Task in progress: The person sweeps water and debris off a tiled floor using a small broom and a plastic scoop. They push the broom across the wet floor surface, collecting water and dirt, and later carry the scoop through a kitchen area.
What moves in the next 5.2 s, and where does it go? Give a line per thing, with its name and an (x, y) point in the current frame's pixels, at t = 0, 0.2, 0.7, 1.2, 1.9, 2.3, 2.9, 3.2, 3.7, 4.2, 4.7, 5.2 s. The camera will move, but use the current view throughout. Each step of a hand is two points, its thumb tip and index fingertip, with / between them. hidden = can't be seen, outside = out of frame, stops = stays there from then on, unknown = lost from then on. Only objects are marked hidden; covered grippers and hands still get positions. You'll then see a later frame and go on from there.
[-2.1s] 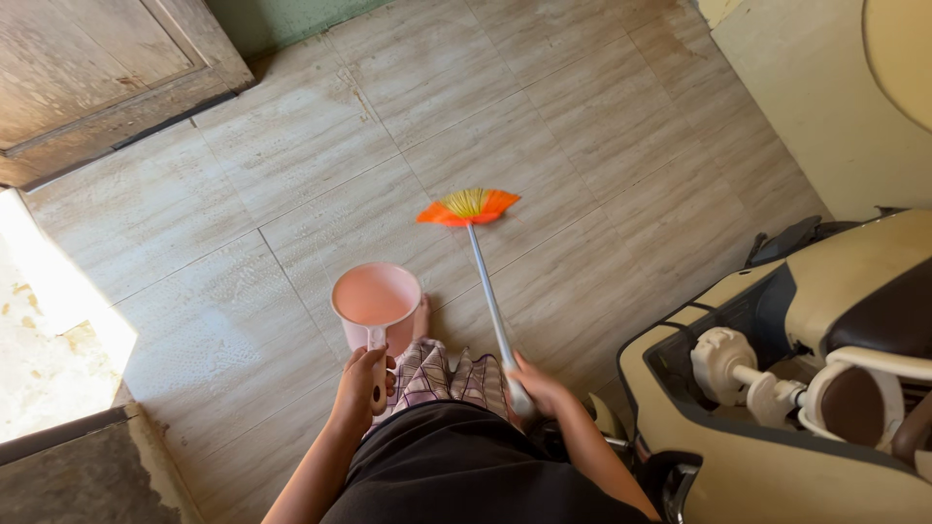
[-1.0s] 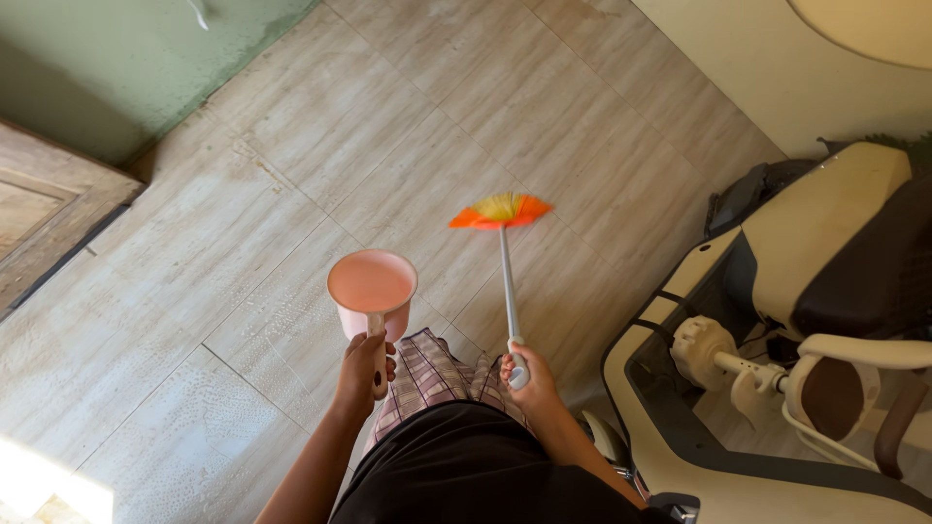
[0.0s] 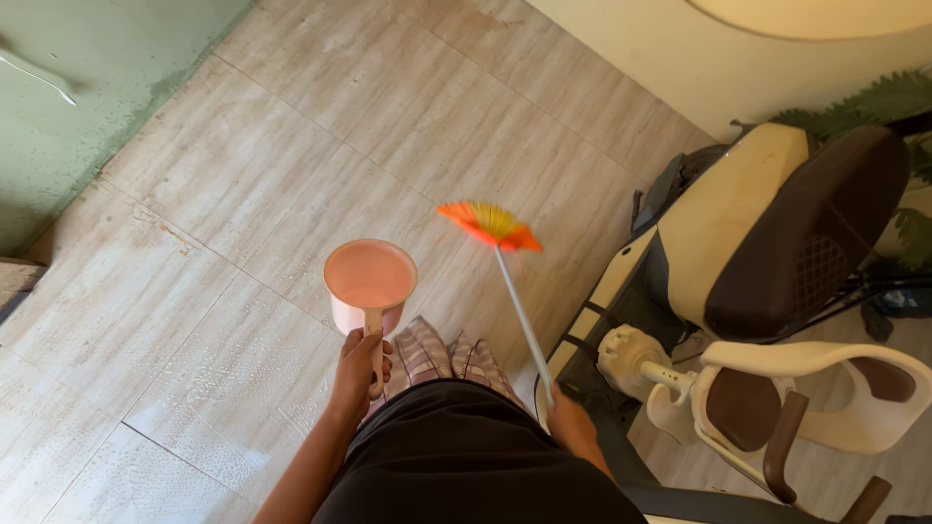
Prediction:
pink plastic scoop: (370, 285) (386, 277) (438, 189) (446, 120) (486, 50) (519, 25) outside outside outside outside outside outside
orange and yellow broom: (505, 271) (521, 226) (541, 246) (558, 166) (591, 131) (589, 91) (582, 42) (572, 61) outside outside outside outside
left hand: (377, 331)/(380, 335) (390, 320)/(392, 324) (434, 230)/(436, 236) (442, 157)/(442, 166) (488, 82)/(487, 96) (525, 57)/(523, 70) (493, 27)/(495, 38) outside/(473, 12) outside outside outside outside
right hand: (549, 403)/(551, 380) (551, 338)/(552, 322) (585, 391)/(588, 371) (579, 273)/(584, 259) (655, 259)/(648, 228) (656, 196)/(643, 172) (649, 149)/(645, 139) (652, 148)/(652, 136) (623, 18)/(612, 3) outside outside outside

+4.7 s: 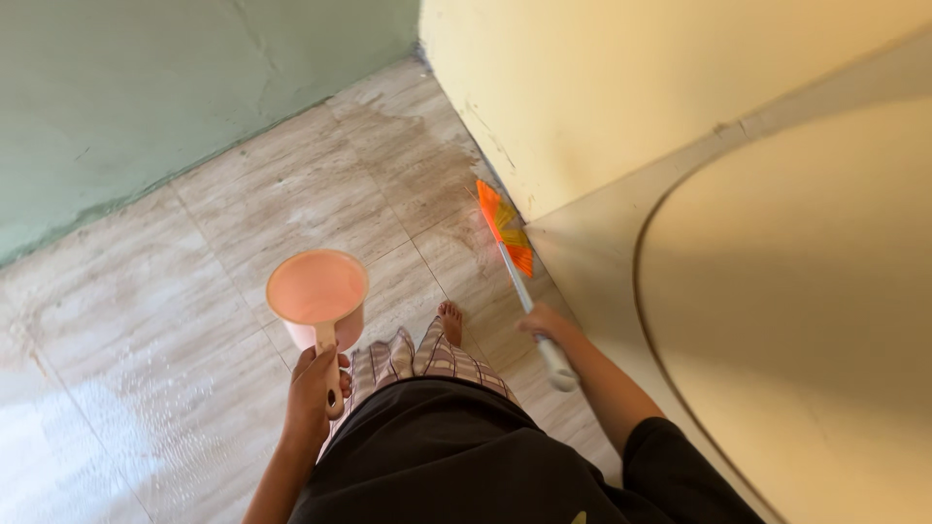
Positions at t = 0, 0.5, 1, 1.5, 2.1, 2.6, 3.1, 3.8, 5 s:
pink plastic scoop: (319, 298) (332, 287) (249, 284) (146, 249) (66, 247) outside outside outside outside
orange and yellow broom: (514, 272) (398, 272) (493, 186) (324, 227) (404, 130) (303, 128) (208, 175) (298, 196) (388, 214)
left hand: (328, 348)/(336, 347) (352, 330)/(361, 332) (278, 322)/(288, 321) (186, 300)/(204, 294) (107, 296)/(135, 293) (24, 223)/(64, 228) outside/(37, 195) outside outside/(39, 357)
right hand: (511, 323)/(523, 328) (462, 324)/(463, 317) (537, 268)/(541, 252) (393, 272)/(388, 262) (455, 207)/(455, 196) (345, 191)/(353, 182) (308, 210)/(297, 202) (319, 267)/(329, 261) (415, 283)/(422, 279)

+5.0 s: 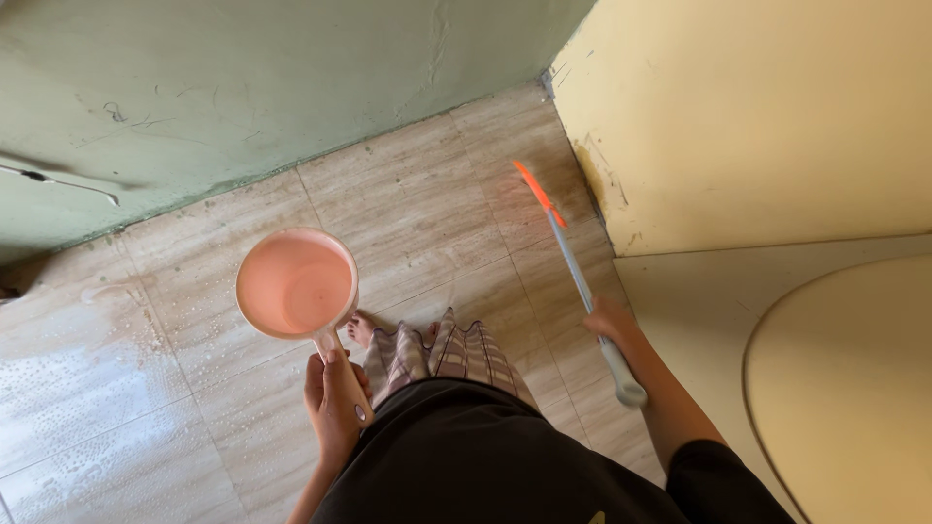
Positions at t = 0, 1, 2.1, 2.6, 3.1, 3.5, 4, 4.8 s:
pink plastic scoop: (300, 293) (263, 354) outside outside outside outside outside outside
orange and yellow broom: (566, 252) (437, 277) (147, 393) (281, 286) (225, 241) (55, 325) (65, 316) outside
left hand: (329, 355)/(347, 357) (309, 402)/(329, 399) outside outside outside outside outside outside
right hand: (589, 321)/(589, 317) (524, 352)/(513, 322) (229, 428)/(235, 407) (318, 366)/(328, 342) (231, 299)/(240, 293) (120, 368)/(131, 357) (124, 389)/(134, 370) outside/(10, 441)

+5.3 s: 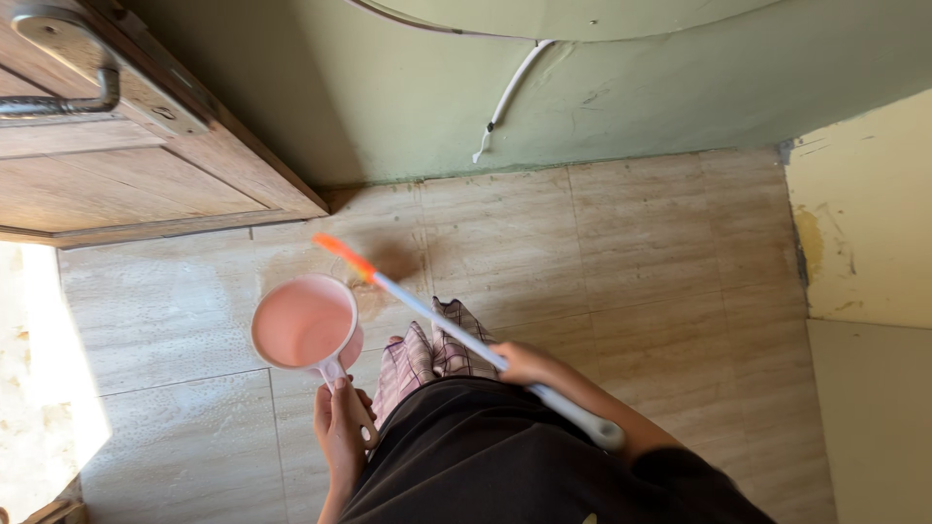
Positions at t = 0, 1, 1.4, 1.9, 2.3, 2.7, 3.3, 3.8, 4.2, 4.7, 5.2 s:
pink plastic scoop: (307, 329) (79, 414) (2, 430) (22, 383) outside outside outside outside outside outside outside
orange and yellow broom: (417, 304) (273, 338) (212, 335) (321, 318) (193, 315) (14, 337) (94, 360) outside outside outside outside
left hand: (338, 381)/(352, 381) (108, 468)/(135, 464) (31, 487)/(64, 480) (43, 440)/(77, 438) (12, 454)/(46, 449) outside outside outside outside outside outside
right hand: (500, 378)/(487, 358) (295, 401)/(303, 395) (291, 409)/(285, 386) (336, 385)/(344, 383) (213, 364)/(220, 359) (102, 383)/(109, 379) (118, 421)/(124, 420) outside (7, 402)/(24, 398) (41, 502)/(21, 438) (5, 435)/(8, 416)

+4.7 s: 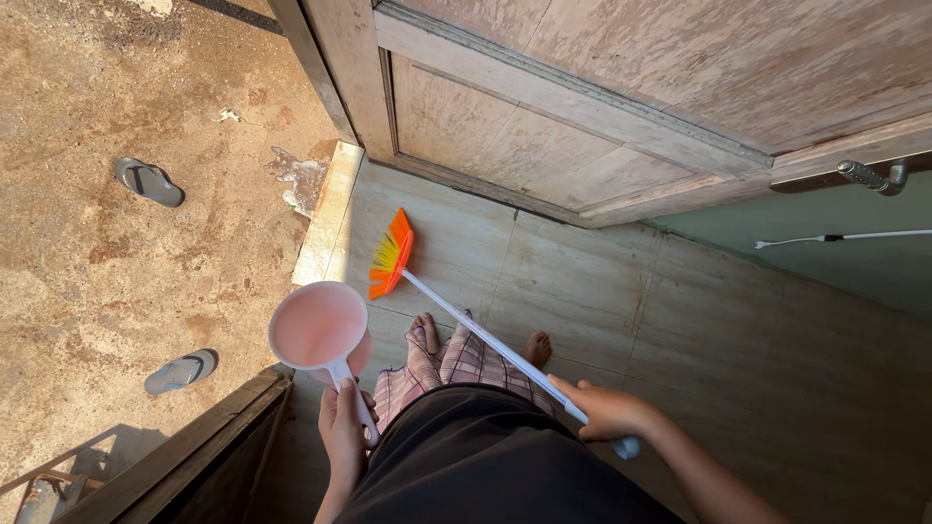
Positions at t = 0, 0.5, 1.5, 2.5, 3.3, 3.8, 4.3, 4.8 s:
pink plastic scoop: (320, 333) (327, 326) (336, 331) (393, 466) (393, 511) outside outside outside
orange and yellow broom: (441, 301) (401, 267) (371, 241) (434, 333) (476, 392) (494, 479) (404, 424) (402, 495)
left hand: (345, 381)/(358, 383) (349, 374)/(361, 376) (353, 382)/(366, 383) (409, 511)/(418, 509) outside outside outside outside
right hand: (583, 430)/(548, 366) (509, 353)/(495, 334) (482, 322)/(475, 305) (524, 429)/(516, 407) (552, 512)/(548, 479) outside outside/(489, 499) outside

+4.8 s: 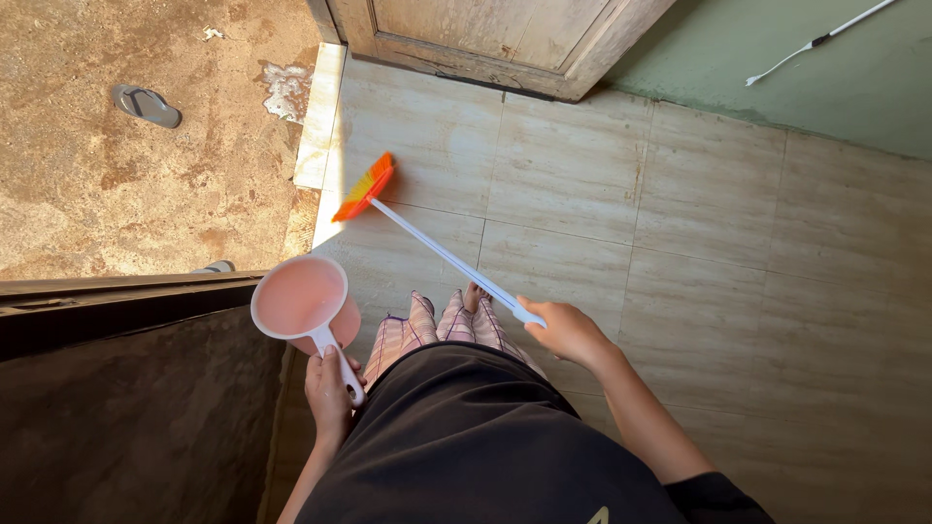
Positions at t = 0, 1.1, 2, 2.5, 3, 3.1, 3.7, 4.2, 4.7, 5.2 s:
pink plastic scoop: (304, 306) (266, 362) (403, 362) (509, 359) (516, 390) (509, 389) (499, 391) (505, 377) (464, 391) (428, 392)
orange and yellow broom: (406, 227) (450, 332) (500, 331) (586, 330) (595, 294) (598, 316) (549, 254) (625, 358) (595, 258) (541, 337)
left hand: (327, 348)/(342, 348) (293, 401)/(307, 405) (418, 407)/(423, 413) (522, 404)/(523, 414) (534, 434)/(536, 434) (528, 434)/(531, 436) (524, 436)/(526, 437) (523, 424)/(526, 430) (483, 438)/(485, 443) (441, 438)/(445, 448)
right hand: (532, 325)/(519, 298) (589, 419)/(580, 389) (624, 450)/(623, 428) (666, 461)/(666, 437) (662, 409)/(662, 385) (678, 443)/(676, 416) (612, 356)/(611, 341) (703, 487)/(702, 463) (612, 369)/(617, 354) (583, 470)/(580, 455)

